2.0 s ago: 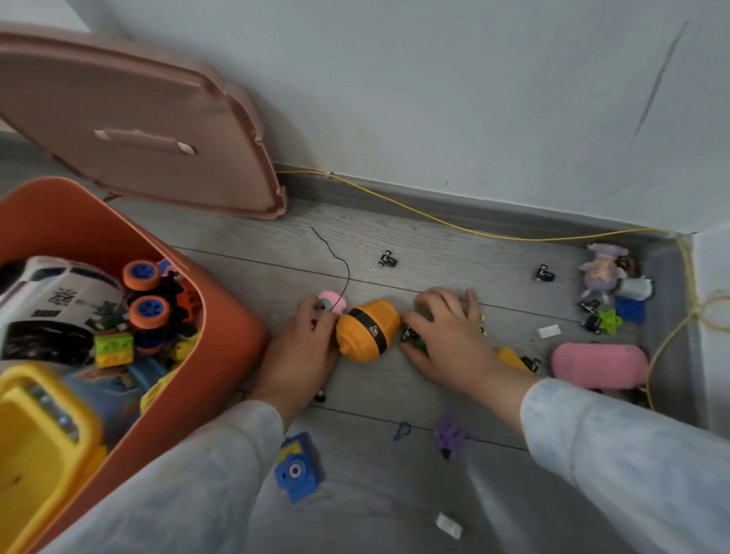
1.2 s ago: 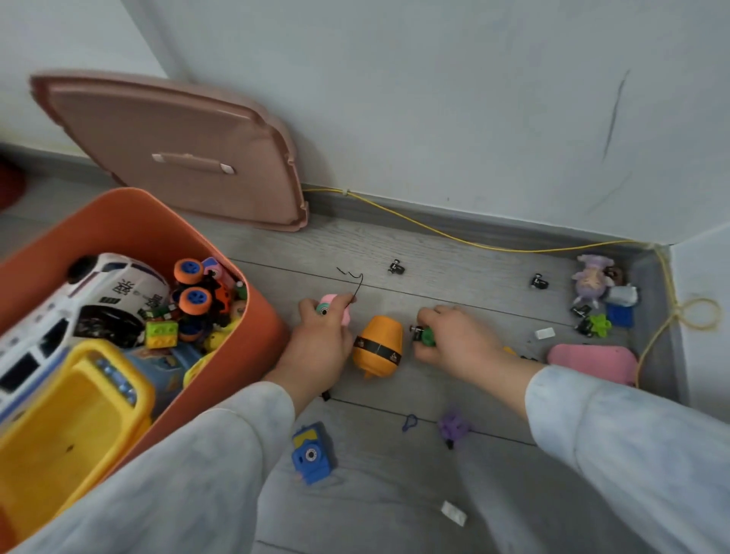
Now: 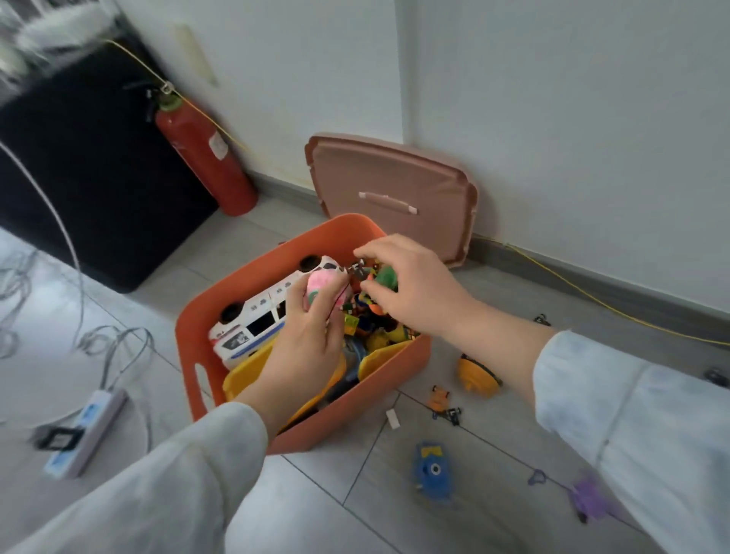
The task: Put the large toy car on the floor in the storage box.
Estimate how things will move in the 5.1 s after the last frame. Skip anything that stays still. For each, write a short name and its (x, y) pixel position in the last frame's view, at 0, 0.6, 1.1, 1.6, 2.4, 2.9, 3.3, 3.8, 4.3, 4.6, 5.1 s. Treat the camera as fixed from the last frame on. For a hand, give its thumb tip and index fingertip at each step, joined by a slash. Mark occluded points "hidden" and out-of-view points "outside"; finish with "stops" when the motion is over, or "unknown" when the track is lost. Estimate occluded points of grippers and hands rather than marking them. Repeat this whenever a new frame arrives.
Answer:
small pink toy with black cord: (327, 286) (352, 314) (372, 337) stops
orange toy mixer drum: (480, 375) (480, 375) (480, 375) (480, 375) (480, 375) (480, 375) (480, 375) (480, 375) (480, 375) (480, 375) (501, 376)
blue one-eyed toy: (433, 471) (433, 471) (433, 471) (433, 471) (464, 442) (477, 409) (508, 374) (374, 284) (357, 327) (348, 350) (348, 350)
small yellow toy vehicle: (665, 450) (665, 450) (665, 450) (665, 450) (588, 453) (602, 442) (580, 344) (466, 244) (401, 300) stops
small purple toy: (589, 499) (589, 499) (589, 499) (589, 499) (566, 484) (582, 438) (557, 343) (438, 245) (374, 349) stops
small orange and black toy: (443, 403) (443, 403) (443, 403) (443, 403) (460, 401) hidden hidden hidden hidden hidden hidden
left hand: (341, 306)/(347, 271) (428, 289)/(435, 260) (510, 420)/(512, 382) (477, 499)/(447, 406) (484, 438)/(479, 420) (504, 417)/(495, 401) (545, 379)/(531, 364) (396, 271)/(400, 268) (357, 286)/(371, 252) (436, 297)/(454, 260) (505, 358)/(504, 310)
right hand: (364, 283)/(356, 252) (486, 295)/(477, 267) (606, 448)/(613, 402) (586, 531)/(602, 438) (574, 495)/(562, 462) (622, 465)/(586, 431) (592, 373)/(570, 328) (460, 274)/(453, 227) (430, 298)/(409, 253) (526, 291)/(532, 313) (644, 380)/(644, 363)

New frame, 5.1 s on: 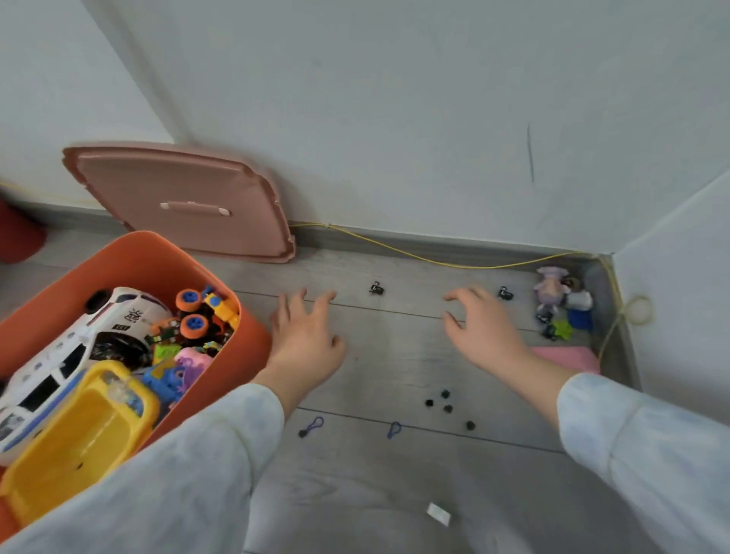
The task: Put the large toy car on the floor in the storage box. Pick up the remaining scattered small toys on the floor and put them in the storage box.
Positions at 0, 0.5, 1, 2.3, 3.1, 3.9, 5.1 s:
orange toy mixer drum: (343, 337) (384, 340) (410, 310) hidden (174, 336) (150, 317) (150, 317)
lilac animal figure: (551, 288) (551, 288) (550, 287) (455, 270) (166, 279) (154, 286) hidden
blue loop clip: (315, 424) (315, 424) (315, 424) (315, 424) (315, 424) (315, 424) (379, 394)
left hand: (337, 336)/(329, 290) (386, 346)/(391, 306) (430, 313)/(412, 277) (398, 306)/(389, 287) (124, 286)/(134, 282) (336, 300)/(338, 275) (403, 441)/(391, 398)
right hand: (448, 317)/(447, 302) (506, 324)/(522, 295) (525, 313)/(553, 270) (451, 295)/(438, 264) (178, 312)/(139, 250) (396, 313)/(389, 286) (478, 365)/(492, 334)

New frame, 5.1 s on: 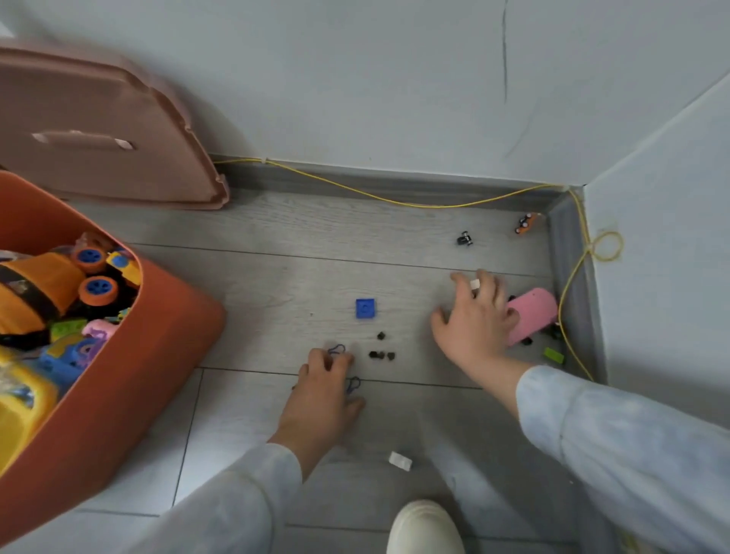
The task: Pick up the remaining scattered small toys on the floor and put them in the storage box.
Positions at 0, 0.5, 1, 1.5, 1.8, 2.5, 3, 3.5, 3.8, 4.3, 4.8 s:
pink handheld water game: (529, 314) (497, 307) (487, 294) (353, 273) (206, 202) (105, 283) (81, 306) stops
blue square block: (365, 307) (365, 307) (365, 307) (365, 307) (365, 307) (365, 307) (365, 307) (365, 307) (365, 307) (373, 294) (373, 294)
small orange-brown figure: (526, 223) (526, 223) (526, 223) (526, 223) (526, 223) (526, 223) (526, 223) (485, 255) (460, 275) (416, 311) (416, 313)
white brick: (474, 283) (474, 283) (474, 283) (474, 283) (474, 283) (474, 283) (474, 283) (474, 283) (474, 283) (420, 328) (421, 334)
bunch of tiny black wheels and parts: (381, 352) (381, 352) (381, 352) (381, 352) (381, 352) (381, 352) (381, 352) (381, 352) (381, 352) (397, 327) (400, 335)
left hand: (363, 396)/(349, 353) (363, 380)/(367, 353) (360, 371)/(357, 332) (342, 280)/(343, 257) (195, 217)/(186, 202) (64, 271)/(32, 202) (335, 351)/(336, 300) (377, 471)/(377, 375) (388, 455)/(378, 373) (378, 334)/(380, 296) (394, 379)/(381, 315)
right hand: (440, 313)/(455, 279) (437, 338)/(447, 323) (477, 316)/(483, 272) (348, 278)/(345, 267) (339, 253)/(354, 217) (359, 278)/(369, 247) (415, 292)/(434, 258) (490, 230)/(525, 204) (456, 245)/(480, 226) (417, 416)/(405, 341) (427, 352)/(433, 309)

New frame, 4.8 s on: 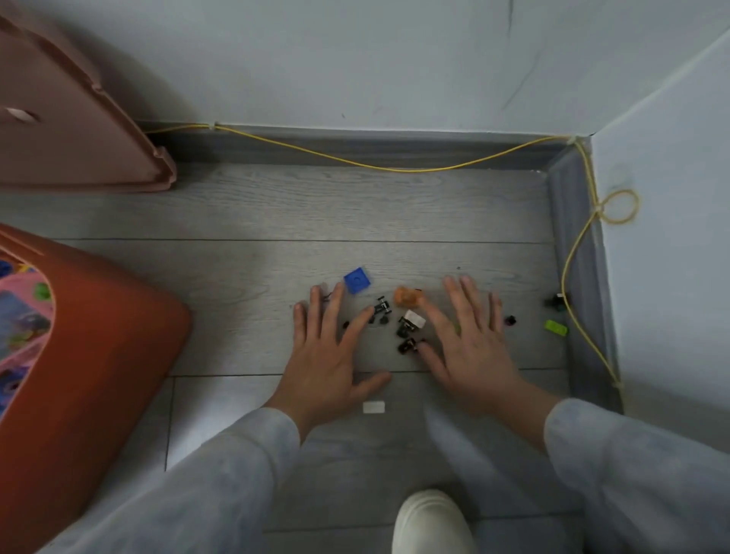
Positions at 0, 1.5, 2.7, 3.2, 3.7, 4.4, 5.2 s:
small orange-brown figure: (407, 297) (416, 288) hidden (453, 338) (371, 281) hidden hidden
lime green brick: (555, 328) hidden (497, 341) (443, 332) (363, 274) hidden hidden
bunch of tiny black wheels and parts: (391, 323) (404, 313) (410, 338) stops
left hand: (388, 373)/(368, 302) (396, 321)/(382, 302) (349, 365)/(347, 359) (343, 367)/(340, 356) (288, 341)/(295, 326) outside (307, 328)/(318, 302)
right hand: (422, 339)/(426, 291) (402, 329)/(404, 286) (487, 357)/(500, 342) (450, 352)/(442, 336) (359, 295)/(350, 286) outside (386, 303)/(386, 272)

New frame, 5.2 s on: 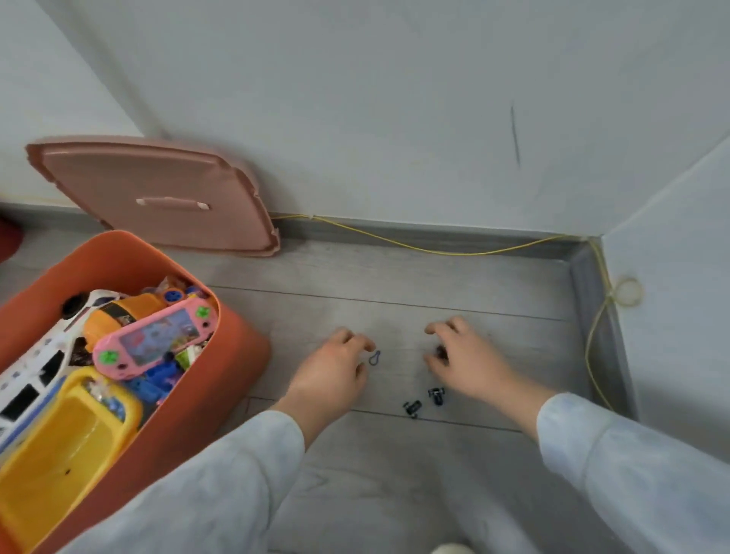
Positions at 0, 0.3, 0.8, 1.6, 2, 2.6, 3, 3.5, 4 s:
blue loop clip: (374, 358) (378, 357) (386, 395) (400, 463) hidden hidden hidden hidden hidden
bunch of tiny black wheels and parts: (425, 401) (425, 401) (420, 396) (440, 398) (449, 400) (461, 395) (468, 392) (478, 389) (452, 367)
left hand: (363, 362)/(372, 345) (404, 392)/(394, 356) (416, 409)/(418, 385) (399, 402)/(404, 399) (407, 463)/(406, 451) (399, 462)/(398, 457) (395, 440)/(401, 441) (379, 421)/(388, 415) (339, 386)/(349, 378)
right hand: (425, 353)/(427, 329) (429, 402)/(433, 347) (438, 397)/(429, 386) (464, 396)/(467, 389) (441, 405)/(447, 399) (489, 381)/(484, 387) (492, 462)/(507, 452) (475, 390)/(474, 382) (444, 375)/(442, 369)

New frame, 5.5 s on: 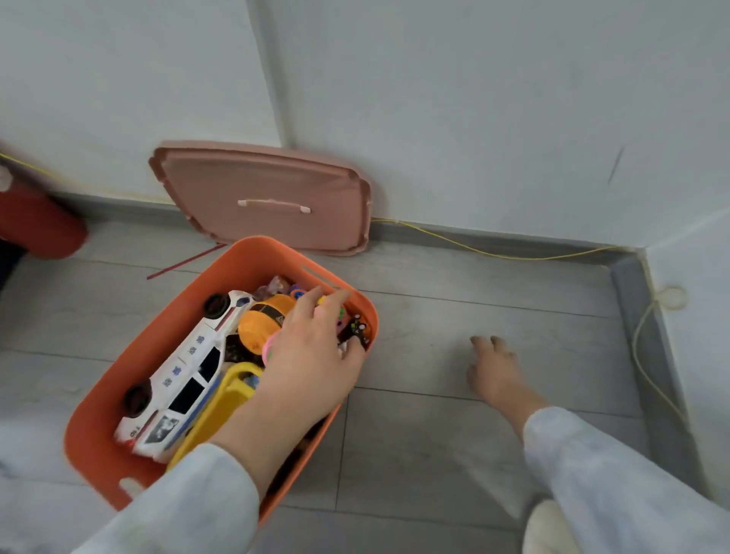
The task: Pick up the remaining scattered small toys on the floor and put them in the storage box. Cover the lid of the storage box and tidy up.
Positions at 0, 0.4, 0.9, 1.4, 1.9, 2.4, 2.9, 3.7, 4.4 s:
pink storage box lid: (269, 200) (269, 200) (269, 200) (276, 208) (240, 248) (251, 359) (255, 360) (253, 367) (301, 334)
orange storage box: (222, 377) (222, 377) (222, 377) (222, 377) (222, 377) (222, 377) (222, 377) (276, 409) (322, 438)
left hand: (356, 334)/(345, 287) (361, 343)/(353, 296) (289, 350)/(269, 295) (230, 345)/(175, 277) (152, 326)/(105, 269) (195, 425)/(175, 378) (250, 421)/(181, 362) (251, 435)/(144, 402) (283, 397)/(189, 337)
right hand: (479, 368)/(475, 339) (473, 368)/(468, 364) (358, 306)/(345, 289) (314, 217)/(315, 159) (315, 226)/(314, 217) (334, 339)/(350, 328) (281, 330)/(283, 271) (270, 348)/(258, 281) (330, 326)/(338, 260)

